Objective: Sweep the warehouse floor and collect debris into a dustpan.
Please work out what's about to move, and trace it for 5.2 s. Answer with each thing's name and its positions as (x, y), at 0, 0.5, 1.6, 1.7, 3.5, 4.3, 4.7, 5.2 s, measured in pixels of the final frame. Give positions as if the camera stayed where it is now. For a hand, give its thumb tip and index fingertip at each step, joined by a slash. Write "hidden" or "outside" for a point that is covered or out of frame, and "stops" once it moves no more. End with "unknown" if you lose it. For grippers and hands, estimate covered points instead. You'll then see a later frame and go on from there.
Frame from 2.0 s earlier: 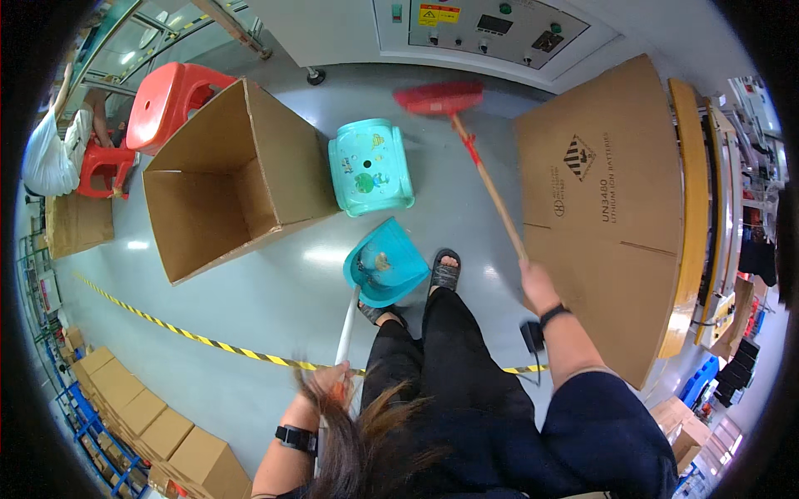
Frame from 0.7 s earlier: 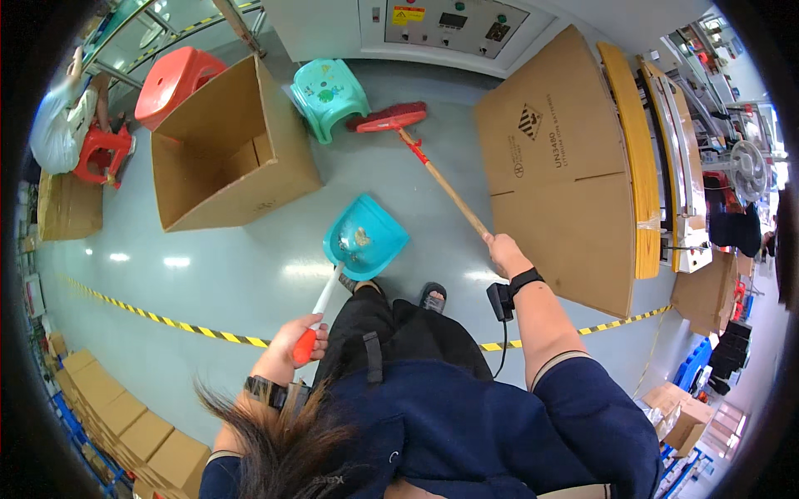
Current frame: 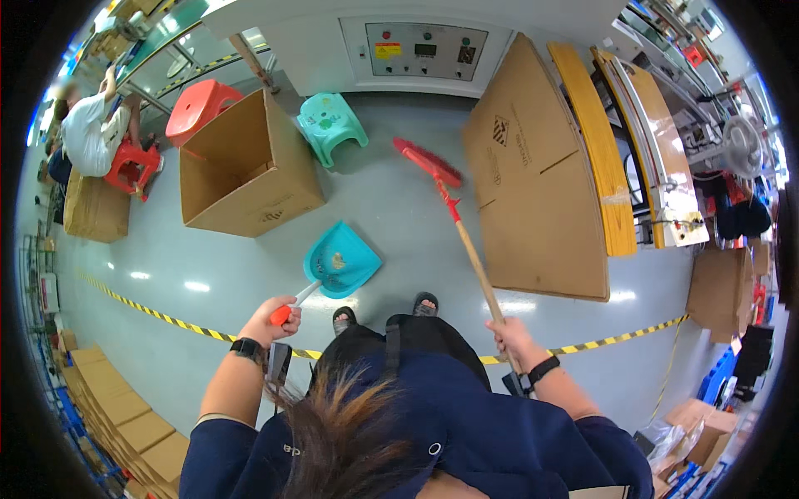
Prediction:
red broom with wooden handle: (459, 227) (394, 303) (365, 349) (369, 352) (547, 443) (659, 348) (677, 309) (684, 233)
turquoise long-handled dustpan: (340, 263) (322, 259) (310, 289) (312, 288) (617, 369) (673, 294) (684, 266) (679, 235)
left hand: (293, 300)/(292, 308) (306, 259)/(305, 265) (261, 299)/(258, 307) (259, 302)/(257, 310) (587, 357)/(583, 364) (661, 295)/(662, 300) (674, 274)/(674, 278) (673, 249)/(674, 253)
right hand: (489, 321)/(497, 332) (427, 400)/(440, 406) (397, 457)/(407, 457) (394, 462)/(406, 464) (490, 496)/outside (648, 404)/(644, 414) (682, 360)/(680, 370) (700, 290)/(700, 301)

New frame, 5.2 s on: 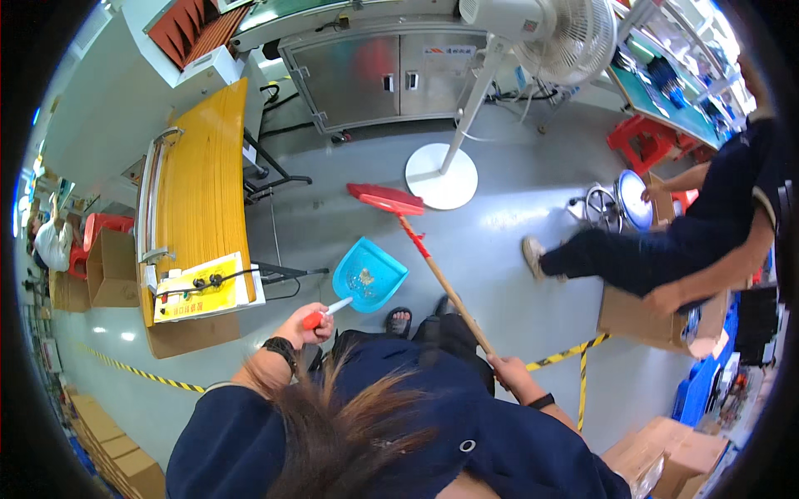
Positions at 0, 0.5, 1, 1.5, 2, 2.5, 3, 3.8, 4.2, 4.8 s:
red broom with wooden handle: (429, 261) (359, 175) (320, 139) (348, 175) (314, 163) (327, 144) (316, 153) (359, 173) (369, 175) (337, 182)
turquoise long-handled dustpan: (367, 277) (355, 236) (336, 230) (343, 226) (345, 225) (343, 223) (350, 222) (369, 224) (375, 227) (351, 265)
left hand: (326, 308)/(324, 314) (346, 312)/(352, 318) (357, 311)/(365, 313) (347, 307)/(354, 310) (345, 306)/(352, 310) (341, 303)/(346, 307) (341, 300)/(347, 305) (349, 286)/(356, 289) (352, 294)/(359, 298) (343, 335)/(347, 340)
right hand: (490, 357)/(497, 375) (409, 210)/(418, 224) (334, 160)/(334, 165) (416, 220)/(417, 214) (374, 181)/(377, 186) (395, 145)/(398, 144) (376, 170)/(378, 170) (410, 229)/(410, 230) (422, 225)/(426, 230) (396, 223)/(399, 220)

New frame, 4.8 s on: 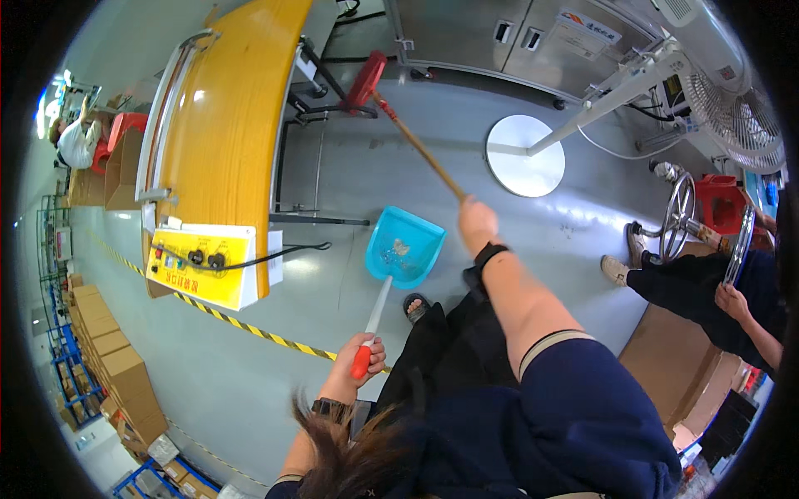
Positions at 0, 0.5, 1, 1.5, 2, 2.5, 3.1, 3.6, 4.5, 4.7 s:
red broom with wooden handle: (409, 135) (459, 191) (462, 142) (485, 274) (442, 188) (413, 207) (441, 205) (492, 337) (526, 182) (505, 224)
turquoise long-handled dustpan: (403, 251) (381, 259) (402, 253) (405, 256) (424, 267) (409, 296) (403, 297) (408, 319) (433, 298) (431, 305)
left hand: (372, 335)/(375, 342) (366, 336)/(369, 342) (373, 317)/(377, 325) (373, 278)/(377, 284) (382, 331)/(389, 335) (388, 368)/(398, 369) (381, 363)/(388, 366) (382, 350)/(384, 356) (397, 354)/(402, 361) (400, 342)/(403, 350)
right hand: (469, 209)/(474, 205) (538, 294)/(542, 293) (504, 215)/(508, 226) (602, 358)/(602, 367) (529, 247)/(535, 252) (502, 276)/(508, 279) (541, 246)/(546, 246) (603, 411)/(605, 413) (531, 237)/(532, 247) (552, 317)/(558, 321)

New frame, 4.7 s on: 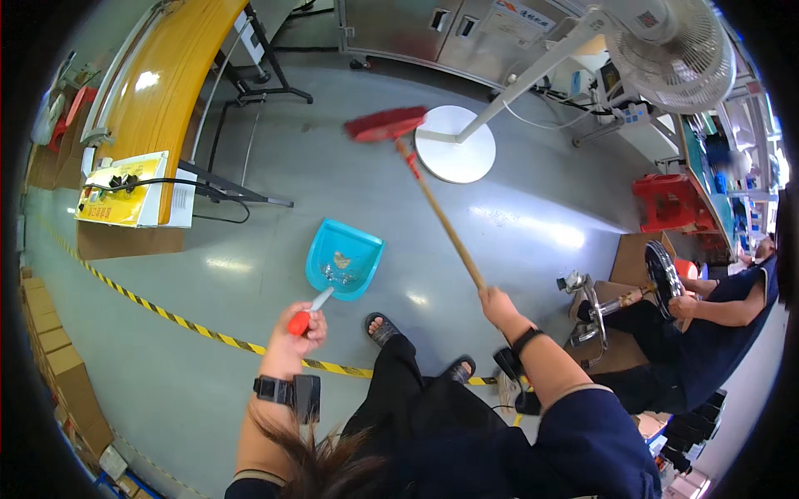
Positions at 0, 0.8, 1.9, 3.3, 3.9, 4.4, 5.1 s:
red broom with wooden handle: (427, 193) (563, 255) (604, 214) (583, 214) (594, 320) (536, 379) (626, 288)
turquoise long-handled dustpan: (343, 262) (410, 271) (565, 223) (544, 204) (551, 212) (578, 228) (605, 263)
left hand: (309, 303)/(313, 312) (367, 321)/(365, 330) (540, 243)/(541, 251) (511, 225)/(509, 234) (516, 211)/(515, 213) (550, 217)/(544, 223) (589, 248)/(591, 258)
right hand: (481, 290)/(488, 296) (580, 363)/(576, 378) (614, 302)/(609, 312) (611, 291)/(610, 301) (586, 434)/(580, 448) (515, 475)/(503, 487) (600, 338)/(590, 347)

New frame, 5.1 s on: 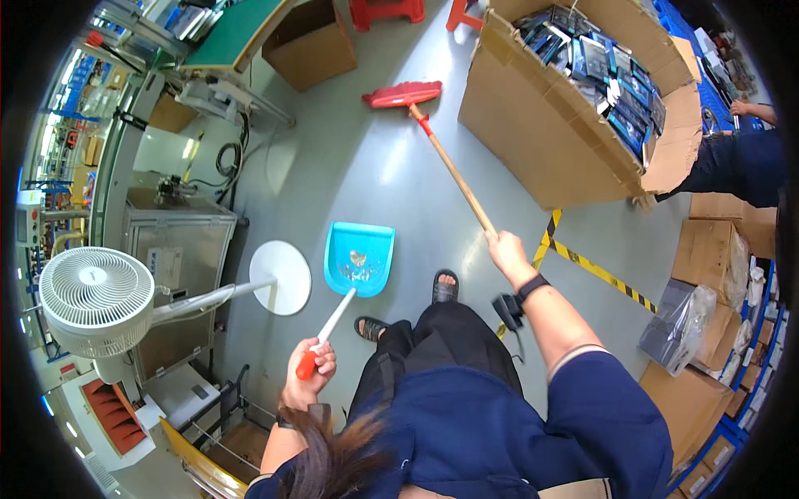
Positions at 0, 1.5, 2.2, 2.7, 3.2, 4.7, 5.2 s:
red broom with wooden handle: (442, 152) (345, 68) (431, 100) (437, 111) (394, 280) (428, 250) (490, 314)
turquoise long-handled dustpan: (358, 262) (289, 212) (314, 139) (297, 100) (291, 122) (362, 158) (434, 154)
left hand: (315, 340)/(322, 346) (295, 280)/(301, 285) (275, 188)/(277, 193) (256, 136)/(252, 139) (251, 134)/(243, 137) (292, 140)/(281, 144) (334, 142)/(328, 148)
right hand: (489, 232)/(498, 243) (424, 1)/outside (515, 118)/(538, 125) (531, 213)/(551, 236) (403, 409)/(413, 430) (411, 374)/(416, 385) (407, 454)/(400, 468)

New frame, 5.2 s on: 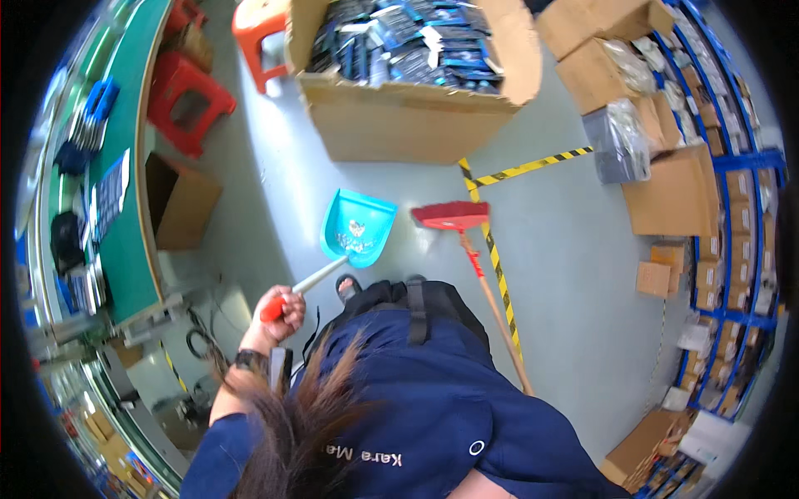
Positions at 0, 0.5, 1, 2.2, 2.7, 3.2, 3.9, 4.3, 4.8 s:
red broom with wooden handle: (483, 281) (582, 171) (563, 143) (354, 244) (388, 251) (420, 270) (284, 193) (249, 121) (236, 48)
turquoise long-handled dustpan: (357, 231) (419, 199) (446, 181) (306, 352) (298, 346) (300, 342) (235, 298) (215, 251) (199, 234)
orange plastic stool: (262, 35) (262, 35) (262, 35) (262, 35) (262, 35) (262, 35) (262, 35) (262, 35) outside
left hand: (287, 289)/(288, 297) (360, 246)/(361, 253) (403, 240)/(405, 248) (308, 396)/(310, 404) (301, 395)/(304, 402) (297, 399)/(301, 405) (239, 349)/(242, 355) (213, 304)/(213, 312) (207, 297)/(209, 301)
right hand: (528, 406)/(533, 417) (579, 237)/(579, 246) (557, 204)/(557, 210) (458, 305)/(465, 298) (541, 316)/(555, 314) (547, 309)/(557, 307) (385, 230)/(401, 237) (305, 171)/(310, 188) (251, 63)/(250, 72)

